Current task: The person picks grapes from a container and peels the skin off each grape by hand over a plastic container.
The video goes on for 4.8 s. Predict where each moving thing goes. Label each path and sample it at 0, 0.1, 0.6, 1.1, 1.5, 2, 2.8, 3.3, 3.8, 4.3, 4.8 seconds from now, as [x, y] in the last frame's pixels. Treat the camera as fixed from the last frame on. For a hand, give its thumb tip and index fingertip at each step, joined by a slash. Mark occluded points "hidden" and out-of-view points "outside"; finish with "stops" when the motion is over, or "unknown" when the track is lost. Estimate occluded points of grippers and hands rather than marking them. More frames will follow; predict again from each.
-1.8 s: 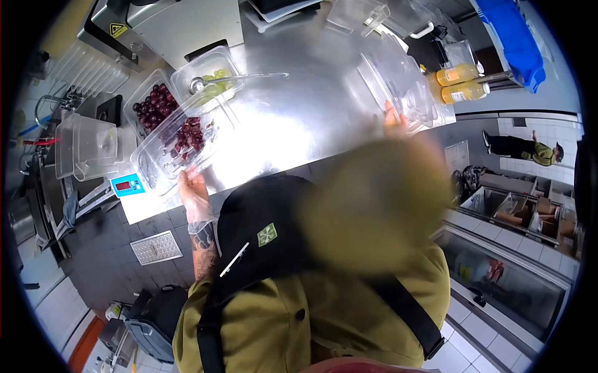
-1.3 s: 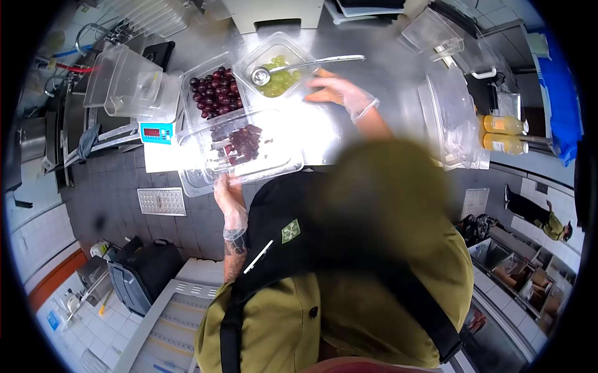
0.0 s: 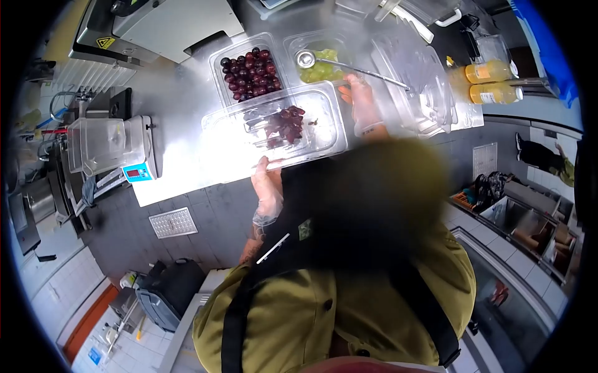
red grape: hidden hidden hidden [255, 69] [266, 119] [276, 122] [266, 125] [272, 135] [262, 181] [280, 181] [267, 167]
small metal paring knife: [257, 123] [258, 124] [259, 123] [249, 138] hidden hidden hidden hidden hidden hidden hidden
left hand: [263, 158]/[263, 150] [263, 157]/[264, 150] [253, 140]/[254, 135] [247, 152]/[242, 139] [254, 123]/[256, 118] [265, 123]/[271, 117] [269, 129]/[258, 120] [277, 146]/[231, 109] [254, 198]/[266, 118] [274, 194]/[272, 120] [259, 180]/[259, 115]
right hand: [348, 76]/[345, 75] [346, 77]/[344, 76] [305, 100]/[302, 93] [258, 69]/[249, 67] [270, 127]/[260, 111] [283, 118]/[277, 110] [275, 134]/[270, 121] [288, 129]/[280, 114] [267, 139]/[256, 111] [275, 126]/[268, 102] [343, 123]/[331, 94]

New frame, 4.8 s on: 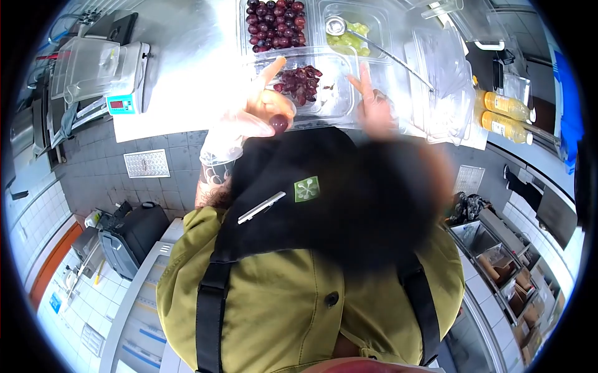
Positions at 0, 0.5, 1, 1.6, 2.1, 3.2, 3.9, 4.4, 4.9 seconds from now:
red grape: [278, 123] [275, 123] [271, 124] [287, 131] [295, 84] [288, 75] stops
right hand: [363, 100]/[362, 68] [377, 105]/[371, 73] [383, 111]/[372, 71] [341, 92]/[335, 80] [312, 94]/[309, 76] [290, 78]/[294, 67] [293, 79]/[297, 71] [301, 75]/[299, 67] [296, 76]/[296, 67]

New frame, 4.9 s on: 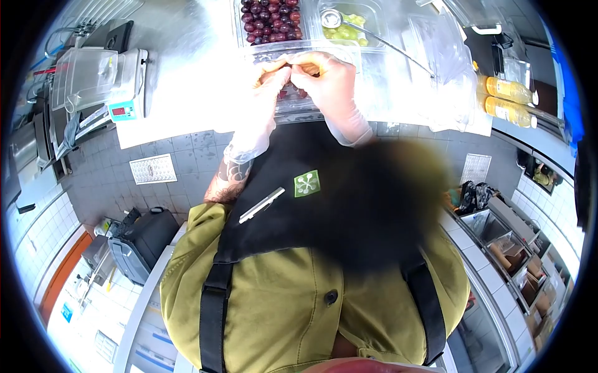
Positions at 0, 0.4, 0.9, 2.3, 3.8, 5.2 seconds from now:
left hand: [286, 72]/[282, 61] [272, 72]/[274, 62] [289, 73]/[283, 58] [278, 80]/[289, 74] [272, 72]/[288, 62] [277, 70]/[291, 70]
right hand: [294, 69]/[293, 60] [310, 69]/[309, 59] [293, 73]/[298, 61] [298, 82]/[294, 73] [311, 78]/[309, 54] [344, 49]/[304, 57]

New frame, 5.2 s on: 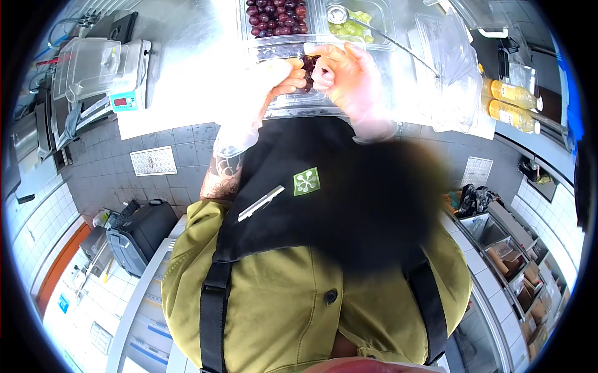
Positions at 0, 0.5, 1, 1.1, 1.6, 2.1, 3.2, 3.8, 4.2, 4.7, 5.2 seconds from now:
left hand: [281, 63]/[296, 64] [282, 69]/[291, 64] [273, 71]/[288, 63] [272, 71]/[286, 62] [266, 68]/[281, 60] [269, 67]/[283, 59] [270, 67]/[285, 59] [272, 68]/[288, 60] [272, 67]/[288, 59] stops
right hand: [350, 44]/[309, 51] [327, 73]/[311, 52] [349, 55]/[319, 47] [334, 67]/[318, 57] [337, 77]/[325, 57] [382, 64]/[342, 54] [385, 94]/[384, 72] [381, 107]/[386, 76] [378, 98]/[381, 79] [366, 97]/[382, 81] [366, 100]/[375, 89]

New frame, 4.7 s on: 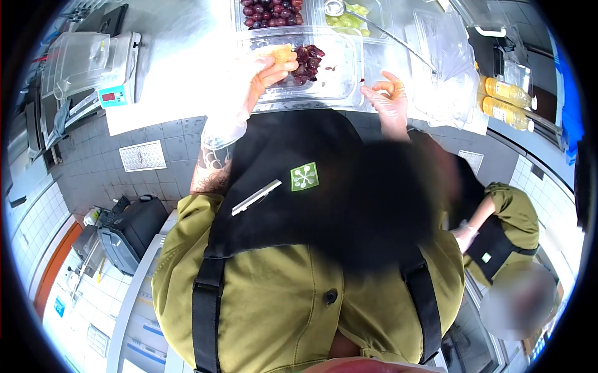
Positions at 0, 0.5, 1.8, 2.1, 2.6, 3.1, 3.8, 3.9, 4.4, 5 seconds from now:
red grape: [282, 55] [284, 54] [335, 19] hidden hidden hidden hidden hidden hidden hidden
red grape: hidden hidden hidden hidden [280, 9] [272, 38] [277, 49] [281, 49] [285, 50] [283, 61]
small metal paring knife: hidden hidden hidden hidden [263, 55] [272, 51] [288, 43] [288, 42] hidden hidden
left hand: [268, 58]/[282, 47] [267, 56]/[283, 47] [322, 17]/[333, 14] outside [217, 73]/[225, 70] [243, 47]/[262, 39] [262, 48]/[272, 43] [265, 48]/[275, 41] [283, 48]/[282, 43] [279, 61]/[280, 55]
right hand: [363, 91]/[379, 75] [362, 94]/[371, 83] [382, 101]/[391, 78] [393, 79]/[404, 58] [287, 11]/[283, 10] [281, 47]/[269, 30] [294, 54]/[292, 36] [291, 56]/[290, 40] [289, 49]/[291, 41] [290, 59]/[285, 51]

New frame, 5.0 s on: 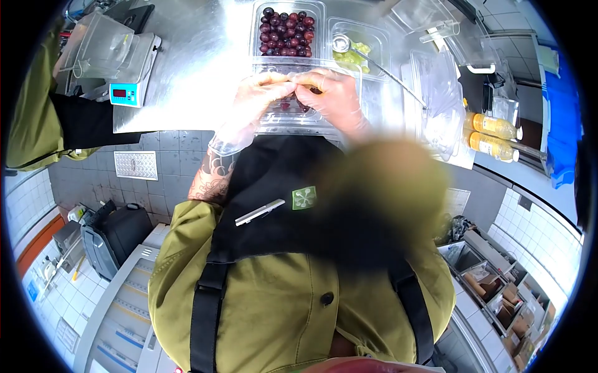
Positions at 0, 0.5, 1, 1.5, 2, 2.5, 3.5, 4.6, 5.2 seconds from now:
red grape: hidden hidden hidden hidden hidden hidden hidden [282, 51] [284, 77]
left hand: [290, 87]/[292, 81] [280, 86]/[284, 72] [286, 91]/[290, 88] [288, 97]/[293, 93] [282, 86]/[290, 79] [295, 91]/[298, 82] [289, 86]/[292, 73] [262, 70]/[273, 68] [275, 73]/[282, 70]
right hand: [300, 86]/[297, 78] [314, 81]/[314, 73] [292, 100]/[301, 89] [290, 107]/[296, 99] [298, 95]/[294, 91] [302, 96]/[298, 92] [299, 92]/[298, 78] [286, 61]/[282, 43] [289, 77]/[289, 71]

